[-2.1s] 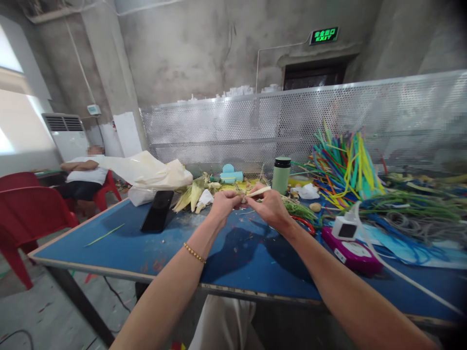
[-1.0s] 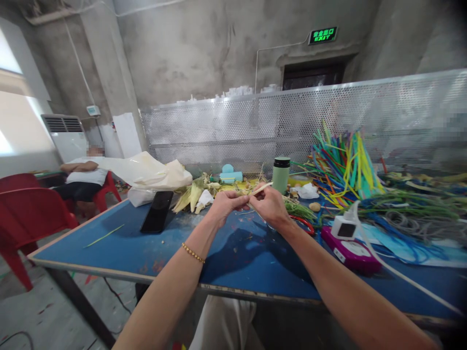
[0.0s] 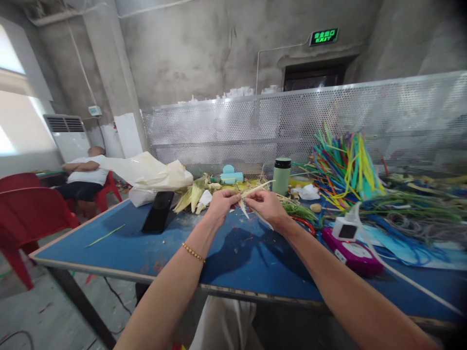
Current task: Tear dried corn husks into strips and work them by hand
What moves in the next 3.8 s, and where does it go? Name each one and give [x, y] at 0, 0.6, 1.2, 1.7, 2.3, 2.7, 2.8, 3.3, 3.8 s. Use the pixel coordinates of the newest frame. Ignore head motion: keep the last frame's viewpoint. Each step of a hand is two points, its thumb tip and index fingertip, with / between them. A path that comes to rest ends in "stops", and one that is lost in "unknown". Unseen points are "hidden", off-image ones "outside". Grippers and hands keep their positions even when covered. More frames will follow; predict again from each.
left hand: [244, 196]/[241, 200] [242, 195]/[238, 200] [241, 195]/[237, 200] [241, 196]/[239, 200] [239, 197]/[236, 202] [241, 203]/[239, 206] [242, 203]/[240, 207] [249, 205]/[247, 209] [252, 206]/[245, 211]

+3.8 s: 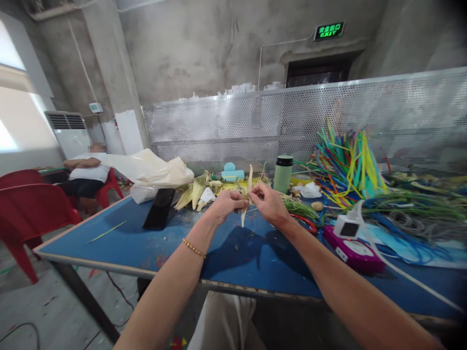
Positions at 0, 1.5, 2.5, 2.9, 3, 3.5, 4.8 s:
pale dried corn husk strips: [246, 198] [243, 200] [244, 200] [241, 200] [240, 200] [233, 197] [244, 202]
left hand: [253, 204]/[246, 208] [251, 204]/[244, 208] [249, 203]/[244, 206] [242, 203]/[241, 206] [241, 202]/[240, 205] [234, 199]/[233, 202] [250, 207]/[243, 208]
right hand: [250, 194]/[251, 195] [247, 197]/[251, 204] [248, 197]/[250, 203] [255, 201]/[248, 202] [259, 202]/[249, 201] [265, 193]/[259, 190] [250, 200]/[250, 205]

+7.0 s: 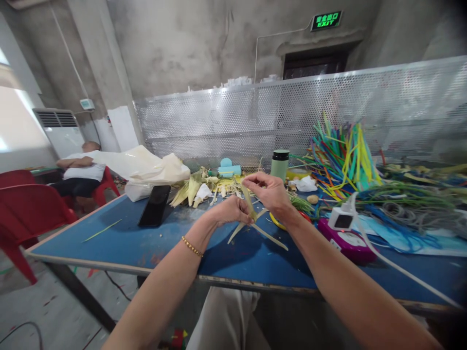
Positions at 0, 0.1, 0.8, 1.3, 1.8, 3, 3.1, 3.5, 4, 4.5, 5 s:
pale dried corn husk strips: [248, 211] [249, 210] [246, 198] [244, 194] [244, 196] [241, 191] [240, 191] [238, 191] [238, 188] [243, 191] [242, 190]
left hand: [253, 224]/[250, 222] [254, 223]/[250, 221] [252, 202]/[246, 203] [249, 200]/[245, 203] [251, 203]/[247, 204] [244, 191]/[238, 196] [243, 190]/[237, 195] [239, 187]/[234, 191] [239, 187]/[235, 192] [244, 192]/[240, 197] [247, 193]/[239, 198]
right hand: [243, 182]/[242, 183] [244, 181]/[242, 181] [248, 188]/[253, 196] [254, 181]/[254, 185] [246, 192]/[245, 195] [242, 198]/[247, 207] [241, 199]/[247, 207] [240, 201]/[245, 208] [251, 182]/[248, 187] [247, 191]/[246, 195] [247, 192]/[248, 196]

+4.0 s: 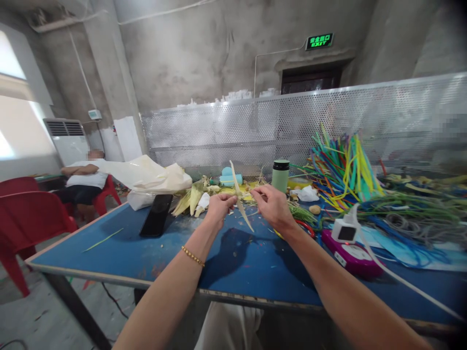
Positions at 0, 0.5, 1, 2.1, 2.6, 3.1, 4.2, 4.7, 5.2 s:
pale dried corn husk strips: [239, 198] [244, 201] [244, 200] [247, 203] [249, 213] [251, 210] [247, 207] [248, 208] [245, 204]
left hand: [240, 197]/[237, 202] [245, 202]/[242, 207] [248, 203]/[241, 208] [253, 205]/[244, 214] [262, 216]/[253, 222] [258, 212]/[253, 214] [252, 208]/[251, 208] [252, 208]/[250, 209] [249, 203]/[244, 208]
right hand: [252, 192]/[250, 197] [249, 201]/[247, 205] [249, 202]/[249, 206] [250, 195]/[254, 204] [248, 198]/[252, 205] [249, 199]/[251, 202] [250, 204]/[250, 211] [255, 207]/[252, 211] [257, 195]/[251, 194]

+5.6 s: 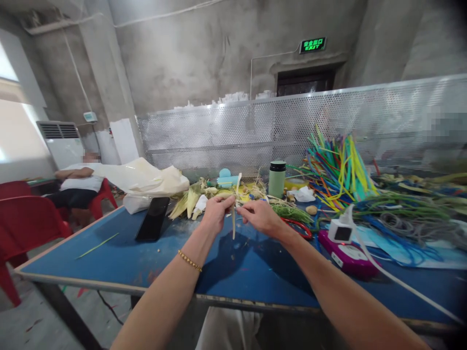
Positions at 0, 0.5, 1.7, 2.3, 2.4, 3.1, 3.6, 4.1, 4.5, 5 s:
pale dried corn husk strips: [236, 204] [241, 206] [240, 204] [242, 204] [242, 204] [245, 205] [246, 206] [242, 208] [245, 205] [243, 203]
left hand: [239, 197]/[235, 202] [245, 202]/[241, 203] [242, 201]/[240, 200] [247, 204]/[244, 209] [247, 204]/[244, 209] [250, 210]/[247, 213] [251, 211]/[249, 213] [247, 207]/[244, 212] stops
right hand: [238, 208]/[245, 222] [242, 212]/[244, 220] [245, 201]/[242, 204] [247, 203]/[247, 208] [247, 203]/[247, 207] [248, 197]/[250, 205] [248, 197]/[251, 203] [245, 204]/[247, 207] [247, 203]/[249, 205] [249, 197]/[249, 202]

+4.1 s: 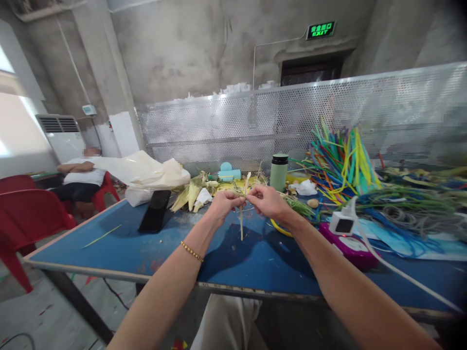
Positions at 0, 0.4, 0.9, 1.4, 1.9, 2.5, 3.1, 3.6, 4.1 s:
left hand: [249, 199]/[245, 204] [249, 199]/[248, 201] [249, 197]/[247, 203] [256, 212]/[254, 213] [256, 204]/[251, 207] [259, 210]/[252, 212] [251, 200]/[246, 204] stops

